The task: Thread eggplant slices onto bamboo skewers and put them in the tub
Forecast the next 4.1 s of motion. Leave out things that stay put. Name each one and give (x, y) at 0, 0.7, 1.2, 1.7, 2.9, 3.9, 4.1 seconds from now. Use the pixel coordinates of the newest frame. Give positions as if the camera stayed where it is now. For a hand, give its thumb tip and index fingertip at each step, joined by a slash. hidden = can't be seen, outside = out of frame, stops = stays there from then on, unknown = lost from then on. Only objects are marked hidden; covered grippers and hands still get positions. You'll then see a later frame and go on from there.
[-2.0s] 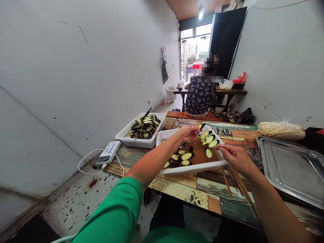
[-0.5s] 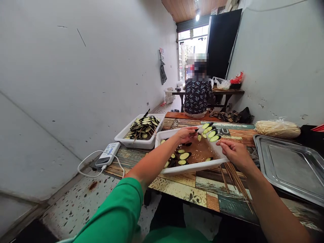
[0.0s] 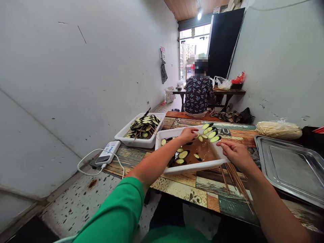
bamboo skewer with eggplant slices: (212, 135) (207, 139) (208, 139) (208, 138) (208, 133) (205, 136) (205, 136)
eggplant slice: (207, 126) (201, 131) (201, 132) (202, 130) (204, 124) (200, 127) (201, 127)
eggplant slice: (196, 128) (196, 126) (197, 125) (200, 126) (201, 119) (199, 122) (201, 122)
left hand: (198, 136)/(198, 133) (193, 126)/(191, 125) (194, 126)/(193, 125) (200, 127)/(196, 127) (208, 129)/(209, 131) (198, 120)/(199, 122) (199, 120)/(200, 123)
right hand: (220, 144)/(216, 145) (218, 148)/(212, 150) (218, 148)/(213, 150) (219, 148)/(213, 150) (216, 145)/(210, 145) stops

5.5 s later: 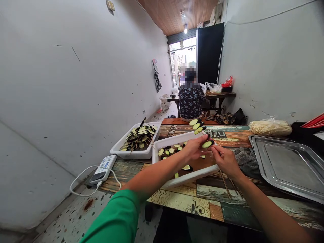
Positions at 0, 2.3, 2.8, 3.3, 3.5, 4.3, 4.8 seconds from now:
bamboo skewer with eggplant slices: (202, 135) (203, 135) (144, 126) hidden hidden hidden hidden
bamboo skewer: hidden hidden hidden hidden hidden (235, 158) (205, 142)
eggplant slice: hidden hidden hidden hidden hidden (197, 139) (192, 132)
left hand: (207, 135)/(209, 137) (203, 163)/(202, 160) unknown
right hand: (211, 148)/(207, 152) (212, 145)/(208, 149) (145, 128)/(147, 128) (187, 127)/(190, 134) (228, 154)/(230, 157) (241, 155)/(240, 158) (214, 152)/(207, 149)

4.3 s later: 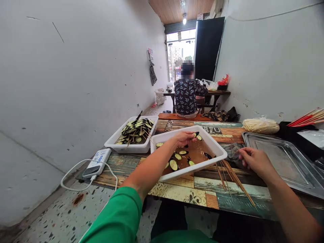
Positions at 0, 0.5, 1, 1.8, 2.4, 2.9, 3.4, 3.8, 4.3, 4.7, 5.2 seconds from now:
bamboo skewer: (230, 153) (204, 137) (200, 136) (199, 136) (202, 138) (205, 137) (207, 136) (201, 139) stops
eggplant slice: (195, 134) (191, 127) (190, 125) (191, 126) (198, 130) (203, 133) (208, 136) (204, 142) stops
eggplant slice: hidden hidden hidden hidden hidden hidden hidden (187, 129) (190, 128) (192, 127) (194, 127)
left hand: (196, 135)/(197, 134) (190, 125)/(193, 124) (189, 126)/(190, 125) (190, 126)/(189, 126) (199, 131)/(198, 131) (195, 139)/(198, 137) (190, 146)/(190, 141) (189, 127)/(192, 129) (190, 132)/(192, 126) (191, 129)/(193, 125) (193, 129)/(192, 127)
right hand: (237, 150)/(235, 153) (212, 147)/(205, 144) (209, 145)/(204, 141) stops

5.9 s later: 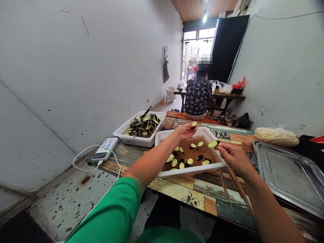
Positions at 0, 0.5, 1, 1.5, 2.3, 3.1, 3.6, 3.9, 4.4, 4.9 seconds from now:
bamboo skewer: (210, 140) (208, 139) (209, 140) (212, 140) (216, 137) (207, 140) stops
eggplant slice: (194, 125) (199, 128) (201, 129) (206, 131) (214, 133) (207, 139) stops
left hand: (196, 126)/(195, 124) (198, 128)/(197, 126) (199, 129)/(199, 128) (205, 133)/(205, 132) unknown
right hand: (217, 148)/(213, 150) (215, 148)/(212, 153) (216, 149)/(212, 153) (217, 150)/(215, 156) (220, 143)/(215, 144) (215, 148)/(211, 151) stops

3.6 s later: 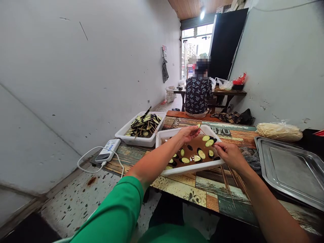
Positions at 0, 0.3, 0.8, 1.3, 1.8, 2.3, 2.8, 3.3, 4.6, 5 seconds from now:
bamboo skewer: (208, 138) (208, 138) (208, 138) (208, 138) (210, 138) (216, 132) (212, 135) (210, 134) stops
eggplant slice: (210, 142) (211, 142) (211, 142) (211, 141) (212, 142) (217, 135) (213, 138) (212, 138) (211, 140) (212, 141)
eggplant slice: (207, 138) (207, 138) (207, 138) (207, 137) (208, 137) (214, 129) (210, 132) (209, 134) stops
eggplant slice: (198, 126) (199, 126) (199, 126) (199, 126) (206, 131) (212, 125) (209, 127) (205, 125) (199, 123) (202, 124)
left hand: (198, 127)/(198, 127) (197, 126)/(198, 127) (197, 125)/(198, 126) (198, 126)/(199, 126) (206, 131)/(204, 132) (199, 134)/(198, 134) (208, 129)/(206, 129) (201, 126)/(201, 127) (197, 124)/(199, 125) (201, 125)/(200, 127)
right hand: (215, 146)/(211, 149) (216, 146)/(211, 148) (216, 146)/(212, 148) (216, 146)/(212, 148) (217, 146)/(214, 150) (222, 140)/(217, 140) (217, 142)/(213, 141) (217, 143)/(212, 144) (217, 144)/(212, 146) (217, 145)/(213, 148)

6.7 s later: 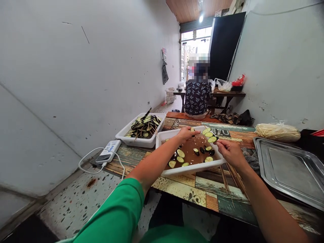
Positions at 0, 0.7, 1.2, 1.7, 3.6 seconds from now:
eggplant slice: (210, 134) (206, 138) (206, 139) (206, 139) (205, 126)
eggplant slice: (193, 130) (197, 126) (198, 127) (196, 126) (202, 121)
left hand: (201, 132)/(195, 132) (197, 127)/(196, 126) (197, 127)/(196, 126) (195, 125)/(195, 126) (208, 128)/(206, 128)

